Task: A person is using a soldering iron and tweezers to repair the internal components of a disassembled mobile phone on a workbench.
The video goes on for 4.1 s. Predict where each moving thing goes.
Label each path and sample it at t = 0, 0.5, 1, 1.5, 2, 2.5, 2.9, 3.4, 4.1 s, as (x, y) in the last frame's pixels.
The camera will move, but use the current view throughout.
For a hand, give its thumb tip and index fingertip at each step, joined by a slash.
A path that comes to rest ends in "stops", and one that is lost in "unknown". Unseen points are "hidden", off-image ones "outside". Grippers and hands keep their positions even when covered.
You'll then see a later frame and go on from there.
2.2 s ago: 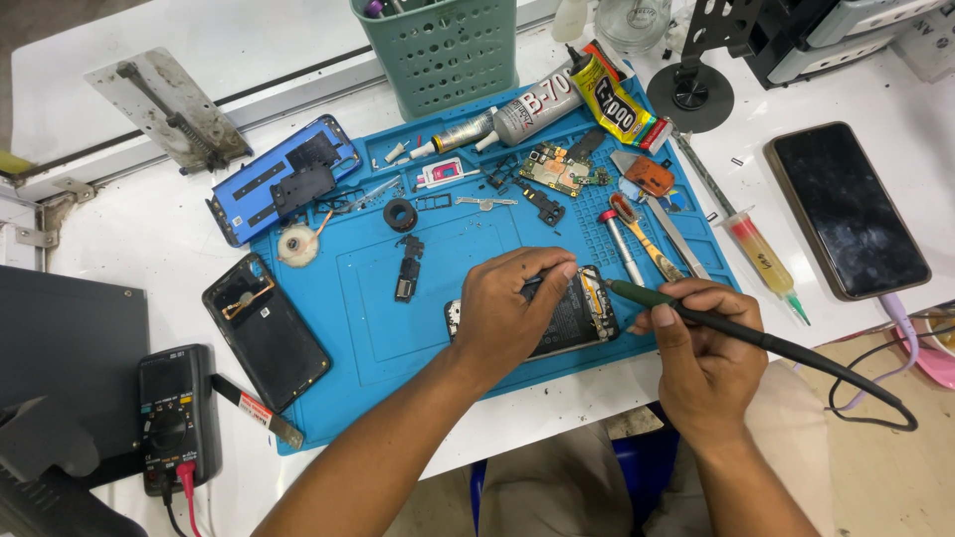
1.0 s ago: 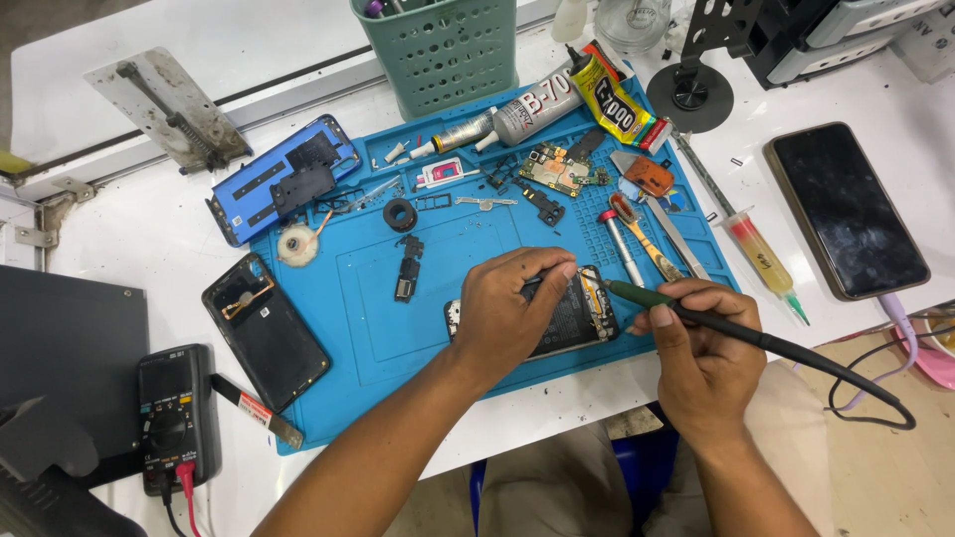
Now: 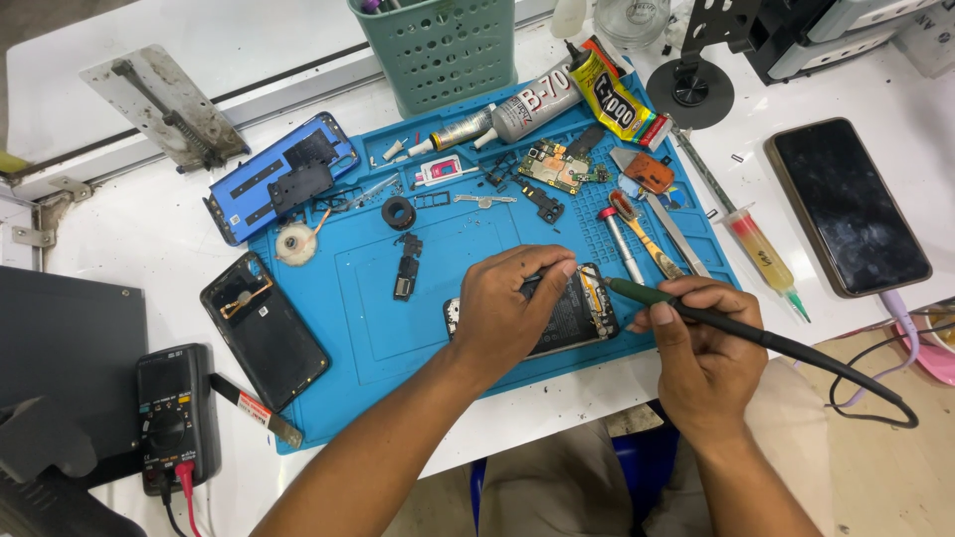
thin piece of solder wire: (579, 268) (579, 269) (577, 268) hidden hidden hidden hidden (321, 274) (321, 274)
left hand: (566, 255)/(572, 250) (567, 257)/(573, 251) (565, 255)/(571, 250) (399, 173)/(405, 181) (336, 261)/(312, 269) (328, 261)/(306, 266) (317, 265)/(311, 269) (464, 231)/(449, 238) (567, 327)/(547, 278)
right hand: (662, 303)/(688, 301) (660, 304)/(687, 302) (663, 303)/(689, 301) (673, 310)/(701, 304) (674, 312)/(704, 308) (676, 313)/(707, 309) (674, 313)/(705, 309) (673, 313)/(700, 309) (666, 311)/(693, 305)

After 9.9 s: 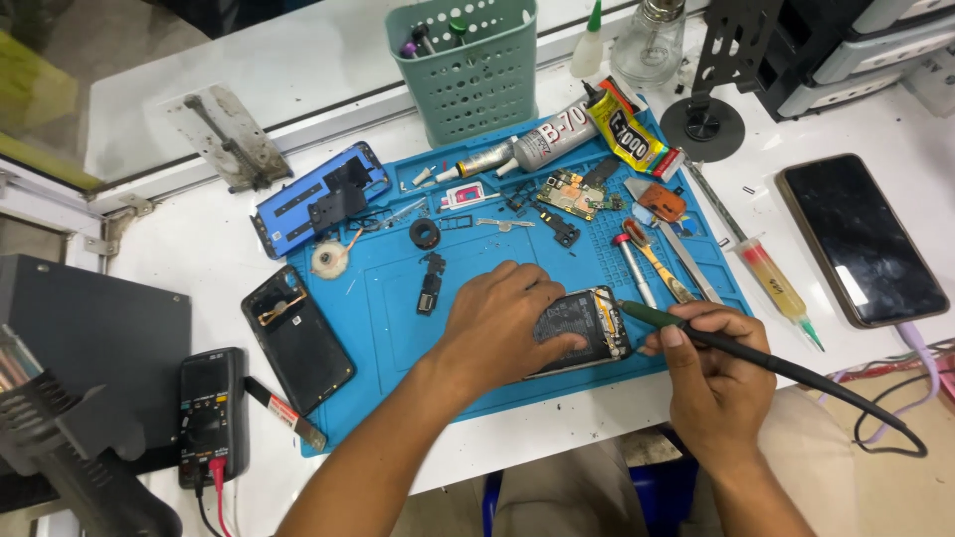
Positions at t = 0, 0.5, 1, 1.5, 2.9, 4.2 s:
left hand: (582, 345)/(562, 297) (580, 346)/(562, 297) (580, 334)/(557, 287) (575, 336)/(553, 299) (576, 337)/(552, 301) outside

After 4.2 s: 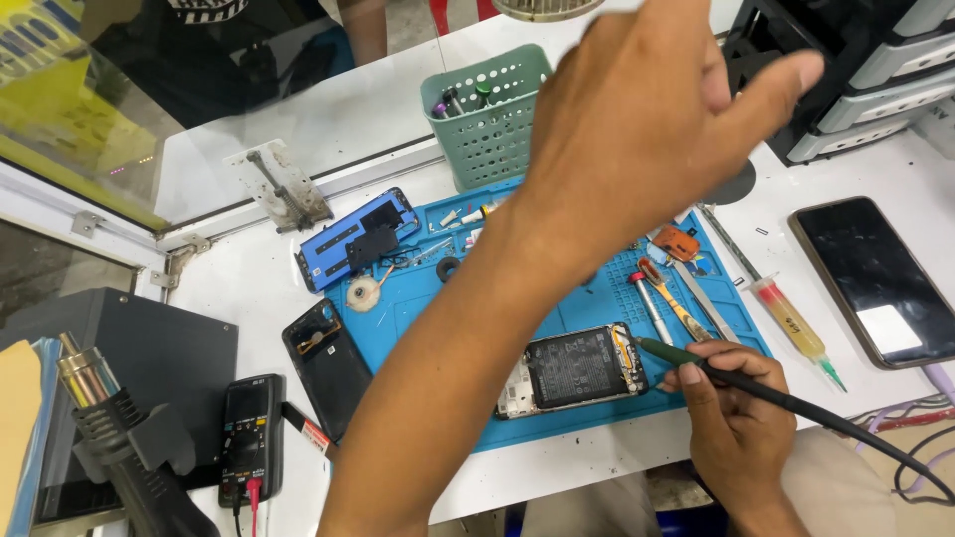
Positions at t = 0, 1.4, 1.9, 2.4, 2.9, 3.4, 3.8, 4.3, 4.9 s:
left hand: (802, 68)/(710, 71) (580, 352)/(558, 336) stops

